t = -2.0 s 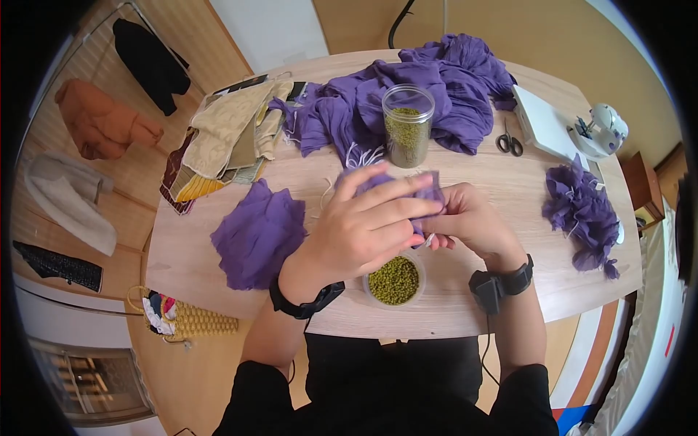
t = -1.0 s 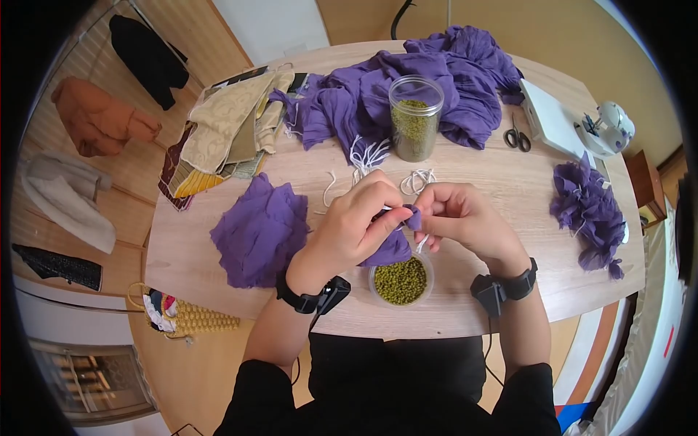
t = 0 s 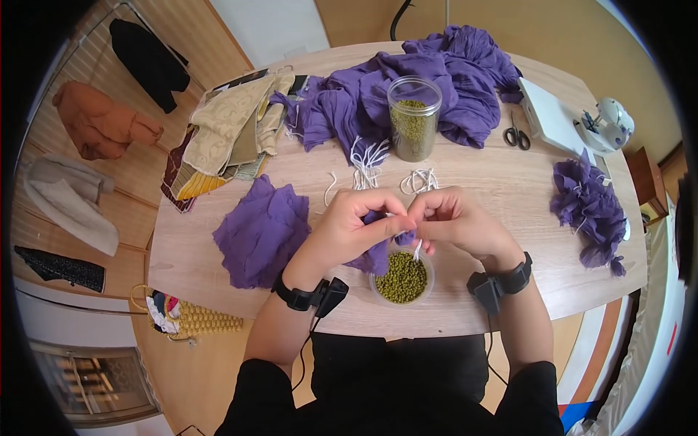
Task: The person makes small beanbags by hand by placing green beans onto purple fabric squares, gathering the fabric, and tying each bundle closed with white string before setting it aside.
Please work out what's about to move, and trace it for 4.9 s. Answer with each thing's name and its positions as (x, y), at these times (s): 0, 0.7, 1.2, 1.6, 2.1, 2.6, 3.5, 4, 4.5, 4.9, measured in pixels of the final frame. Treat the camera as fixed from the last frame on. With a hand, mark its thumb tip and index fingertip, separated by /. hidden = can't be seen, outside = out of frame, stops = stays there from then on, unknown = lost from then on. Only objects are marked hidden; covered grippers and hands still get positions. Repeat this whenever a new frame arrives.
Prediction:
purple fabric bean bundle: (381, 242) (388, 230) (387, 227) (395, 242) (405, 246) (395, 227) (382, 235) (383, 216) (384, 215) (377, 219)
short white string: (418, 249) (395, 221) (391, 231) (391, 250) hidden hidden hidden (407, 190) (403, 199) (404, 202)
left hand: (411, 230)/(404, 233) (397, 199)/(394, 206) (404, 216)/(395, 212) (414, 224)/(393, 217) (418, 238)/(404, 226) (402, 210)/(378, 205) (397, 200)/(381, 204) (399, 196)/(397, 196) (395, 204)/(390, 200) (392, 207)/(389, 198)
right hand: (412, 233)/(405, 234) (404, 235)/(401, 235) (404, 234)/(397, 231) (396, 241)/(389, 237) (399, 231)/(396, 231) (403, 217)/(397, 216) (404, 215)/(394, 210) (414, 198)/(406, 196) (412, 204)/(405, 207) (408, 204)/(406, 206)

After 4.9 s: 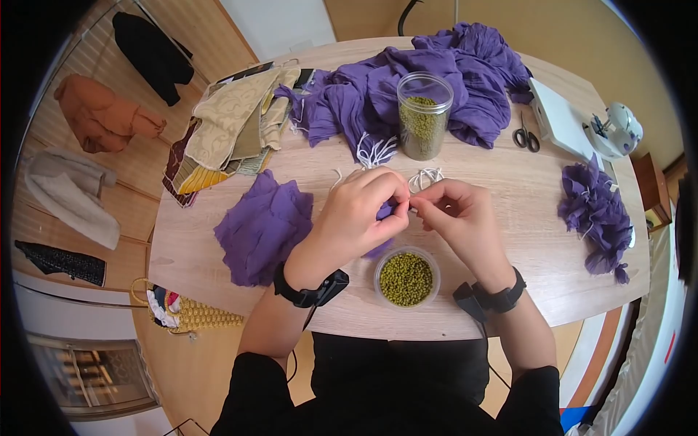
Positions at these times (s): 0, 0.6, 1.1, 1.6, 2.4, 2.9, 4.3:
purple fabric bean bundle: (384, 220) (393, 227) (393, 218) (397, 209) (390, 219) (451, 195) hidden
short white string: (412, 203) (416, 205) (416, 197) (411, 191) (408, 189) (493, 191) hidden
left hand: (400, 208)/(398, 199) (406, 198)/(404, 192) (412, 202)/(407, 192) (399, 189)/(393, 186) (392, 182)/(389, 175) (381, 172)/(382, 166) (263, 266)/(253, 255)
right hand: (417, 205)/(414, 207) (424, 199)/(417, 202) (427, 194)/(418, 197) (427, 194)/(419, 196) (413, 211)/(413, 175) (483, 207)/(485, 190) (382, 235)/(387, 237)

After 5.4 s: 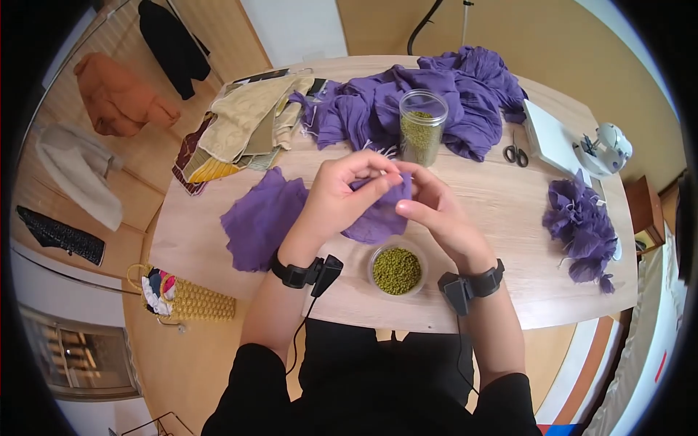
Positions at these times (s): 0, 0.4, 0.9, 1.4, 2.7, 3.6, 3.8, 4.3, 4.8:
purple fabric square: (380, 210) (431, 175) (351, 181) (360, 185) (318, 165) (371, 197) (369, 200) (372, 198) (378, 201)
left hand: (388, 177)/(389, 170) (367, 159)/(369, 155) (317, 152)/(378, 141) (316, 158)/(363, 135) (272, 150)/(307, 120) (331, 158)/(384, 155) (331, 159)/(381, 153) (336, 160)/(382, 149) (348, 158)/(385, 152)
right hand: (394, 209)/(385, 166) (450, 165)/(438, 155) (355, 219)/(354, 198) (399, 235)/(396, 219) (399, 269)/(401, 267) (370, 184)/(370, 184) (368, 190)/(369, 187) (366, 179)/(363, 173) (366, 164)/(355, 164)

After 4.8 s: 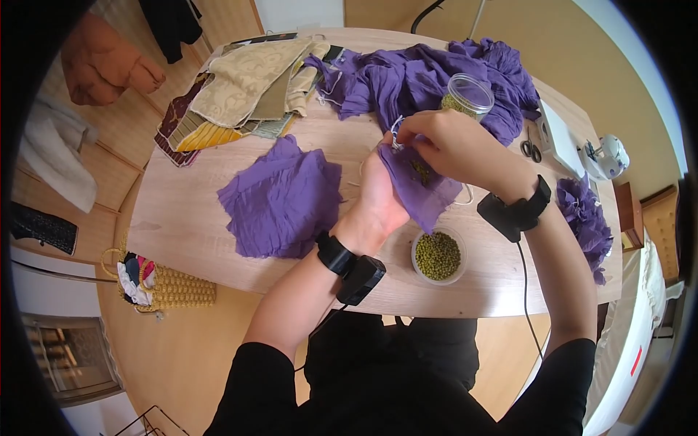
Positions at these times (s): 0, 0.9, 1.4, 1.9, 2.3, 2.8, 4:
purple fabric square: (421, 182) (420, 176) (398, 176) (391, 174) (418, 168) (430, 162) (426, 179)
left hand: (392, 132)/(433, 132) (403, 139)/(436, 137) (397, 142)/(402, 150) (396, 135)/(397, 153) (411, 135)/(426, 150) (472, 192)/(457, 184) (460, 161)/(480, 168)
right hand: (423, 142)/(407, 140) (425, 134)/(423, 128) (445, 159)/(430, 145) (434, 202)/(417, 184) (425, 183)/(424, 174) (452, 156)/(448, 156) (445, 204)/(434, 199)

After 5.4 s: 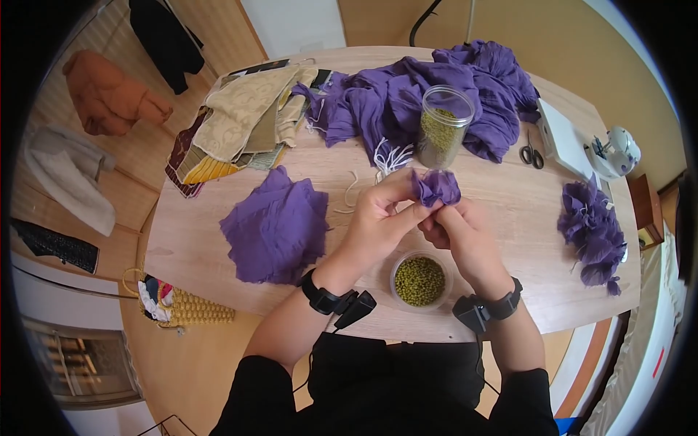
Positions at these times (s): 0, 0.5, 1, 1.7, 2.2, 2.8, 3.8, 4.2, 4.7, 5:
purple fabric square: (435, 189) (415, 172) (412, 175) (400, 175) (420, 163) (405, 170) (461, 205) (402, 152) (395, 149) (424, 164)
short white string: hidden hidden hidden hidden hidden hidden hidden (437, 220) (434, 200) (432, 201)
left hand: (433, 203)/(440, 191) (408, 183)/(424, 183) (433, 196)/(447, 179) (398, 184)/(418, 199) (413, 179)/(441, 180) (411, 180)/(439, 184) (448, 226)/(435, 253) (391, 167)/(388, 192) (388, 163)/(397, 190) (413, 181)/(416, 208)
right hand: (435, 202)/(423, 219) (424, 205)/(422, 225) (429, 199)/(419, 199) (414, 205)/(401, 213) (425, 196)/(417, 213) (418, 211)/(420, 202) (455, 172)/(450, 203) (460, 209)/(459, 203) (451, 208)/(451, 205) (444, 207)/(442, 206)

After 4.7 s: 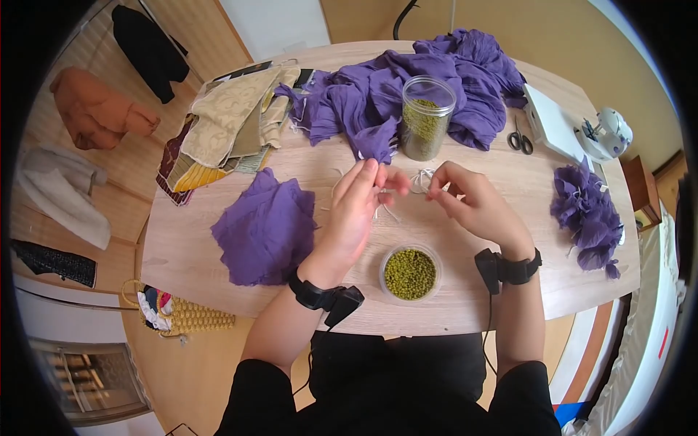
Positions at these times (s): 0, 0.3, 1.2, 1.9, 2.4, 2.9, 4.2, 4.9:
purple fabric square: (375, 143) (405, 156) (415, 175) (421, 236) (429, 264) (374, 180) (388, 178) (412, 166)
short white string: (420, 192) (416, 193) (401, 207) (407, 227) (410, 241) (399, 205) (409, 179) (411, 186)
left hand: (368, 158)/(379, 184) (394, 174)/(400, 201) (402, 205)/(407, 181) (415, 247)/(410, 248) (411, 255)/(402, 249) (399, 187)/(396, 224) (400, 175)/(418, 182) (391, 180)/(406, 172)
right hand: (437, 199)/(437, 196) (429, 198)/(427, 198) (418, 215)/(417, 205) (429, 220)/(429, 222) (418, 230)/(419, 233) (422, 204)/(423, 208) (419, 192)/(416, 180) (422, 180)/(414, 180)

